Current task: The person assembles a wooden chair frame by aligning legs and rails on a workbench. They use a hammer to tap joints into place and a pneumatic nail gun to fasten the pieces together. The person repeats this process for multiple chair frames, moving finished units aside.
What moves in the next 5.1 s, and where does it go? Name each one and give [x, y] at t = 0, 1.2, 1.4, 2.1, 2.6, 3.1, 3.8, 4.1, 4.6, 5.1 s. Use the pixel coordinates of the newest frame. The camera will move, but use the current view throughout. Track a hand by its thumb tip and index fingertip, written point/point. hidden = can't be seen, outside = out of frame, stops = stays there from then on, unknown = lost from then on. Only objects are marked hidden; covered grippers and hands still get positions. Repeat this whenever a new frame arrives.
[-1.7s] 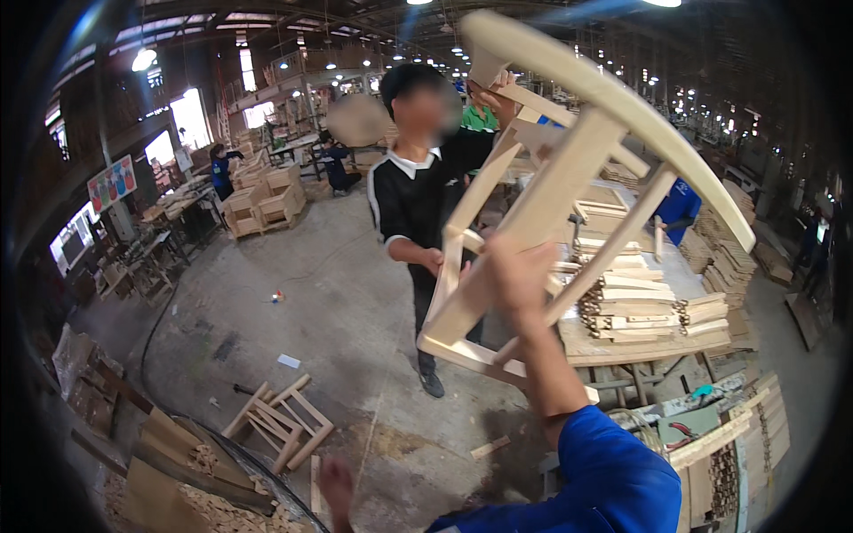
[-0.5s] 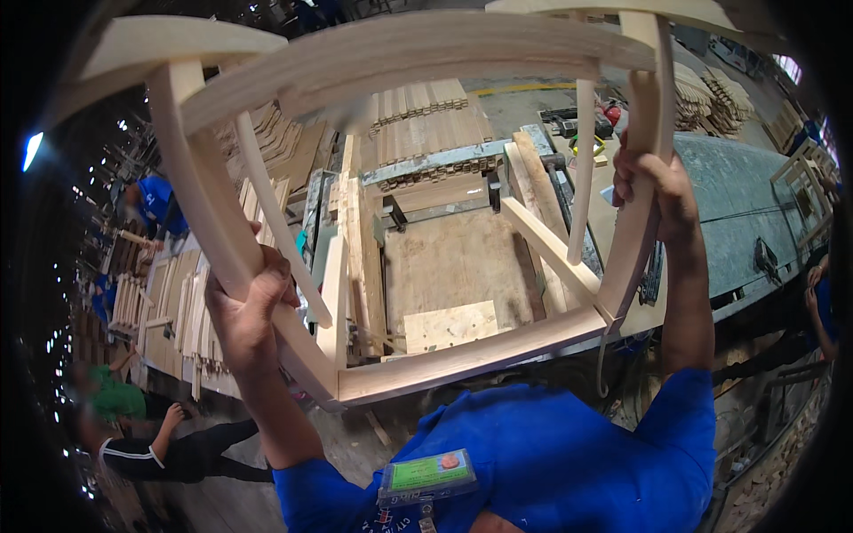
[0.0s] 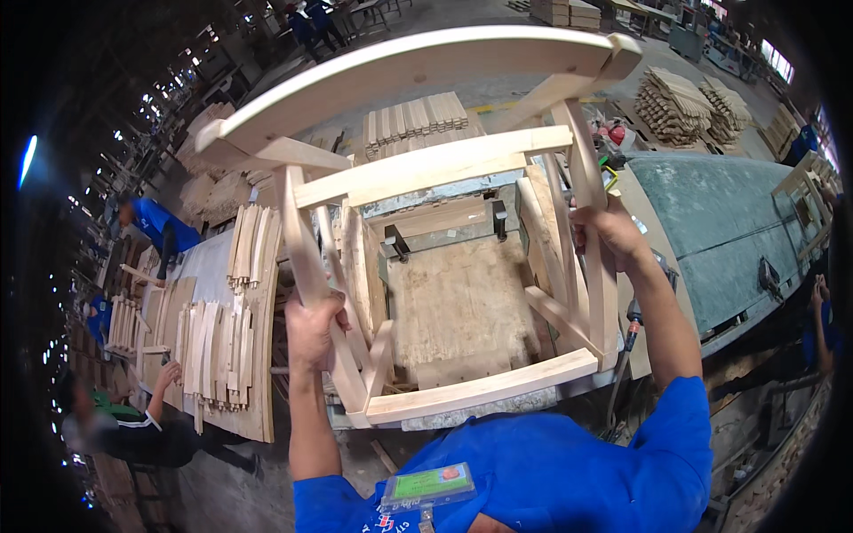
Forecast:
wooden chair frame: [446, 227] [452, 263] [452, 276] [454, 294] stops
metal hammer with dark handle: hidden [567, 214] [567, 214] [567, 214] [567, 214] [567, 214] [567, 214] [564, 229] [559, 194] [475, 11]
left hand: [341, 297]/[333, 280] [432, 319]/[425, 332] [433, 338]/[425, 351] [423, 354]/[419, 349] [339, 401]/[323, 385] [345, 399]/[330, 386] [462, 346]/[456, 358] [466, 341]/[460, 353] stops
right hand: [574, 215]/[574, 214] [454, 336]/[459, 312] [452, 350]/[464, 337] [463, 347]/[479, 356] [464, 347]/[479, 356] [465, 349]/[479, 357] [537, 312]/[542, 302] [572, 265]/[581, 264] [570, 215]/[575, 234] outside

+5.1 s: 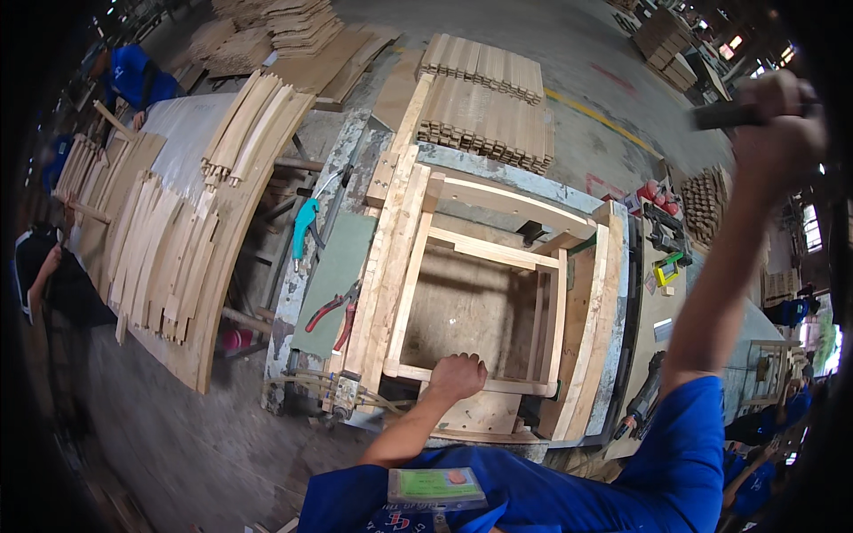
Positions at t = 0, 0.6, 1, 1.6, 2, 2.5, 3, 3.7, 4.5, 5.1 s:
metal hammer with dark handle: [760, 113] [679, 64] [636, 183] [627, 305] [629, 283] stops
gray pneumatic nail gun: [649, 386] [649, 386] [649, 386] [649, 386] [649, 386] [655, 389] [664, 392] [562, 357] [558, 359] [590, 282]
left hand: [482, 365]/[470, 367] [479, 362]/[469, 365] [480, 362]/[468, 364] [476, 362]/[464, 359] [463, 360]/[457, 356] [462, 372]/[460, 365] [534, 404]/[533, 399] [579, 380]/[591, 394] [575, 388]/[593, 397] [569, 313]/[560, 308]
right hand: [792, 83]/[773, 80] [613, 89]/[586, 107] [617, 265]/[603, 281] [612, 336]/[616, 331] [662, 421]/[666, 413] [636, 389]/[656, 381] [670, 382]/[662, 381] [553, 331]/[558, 359] [539, 340]/[546, 363] [600, 271]/[582, 284]

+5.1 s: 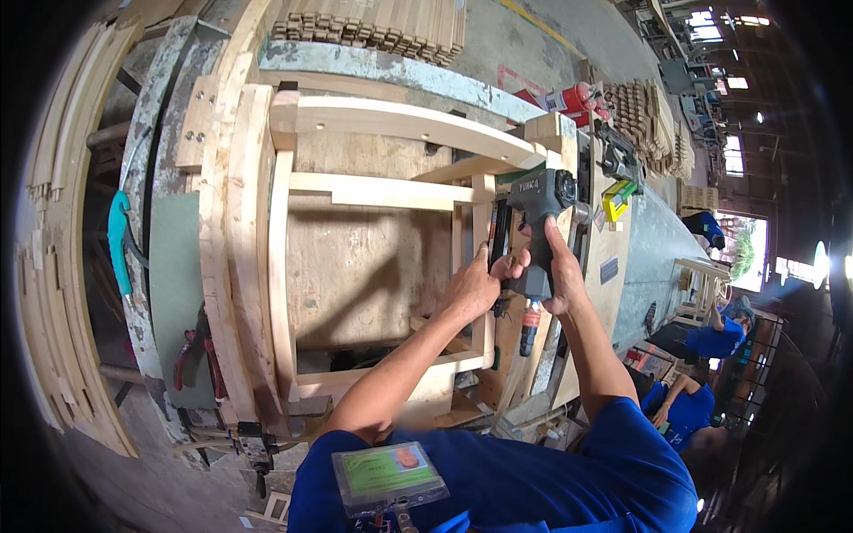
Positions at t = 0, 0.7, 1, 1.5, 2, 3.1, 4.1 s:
gray pneumatic nail gun: [530, 227] [517, 223] [533, 240] [525, 228] [427, 231] [374, 185] [397, 284]
left hand: [502, 265]/[487, 252] [497, 251]/[489, 248] [494, 251]/[480, 217] [486, 226]/[475, 190] [381, 241]/[397, 214] [342, 217]/[359, 220] [373, 312]/[382, 299]
right hand: [551, 220]/[523, 235] [522, 213]/[510, 231] [517, 255]/[514, 260] [501, 241]/[506, 219] [443, 284]/[447, 221] [376, 211]/[365, 193] [412, 245]/[386, 253]

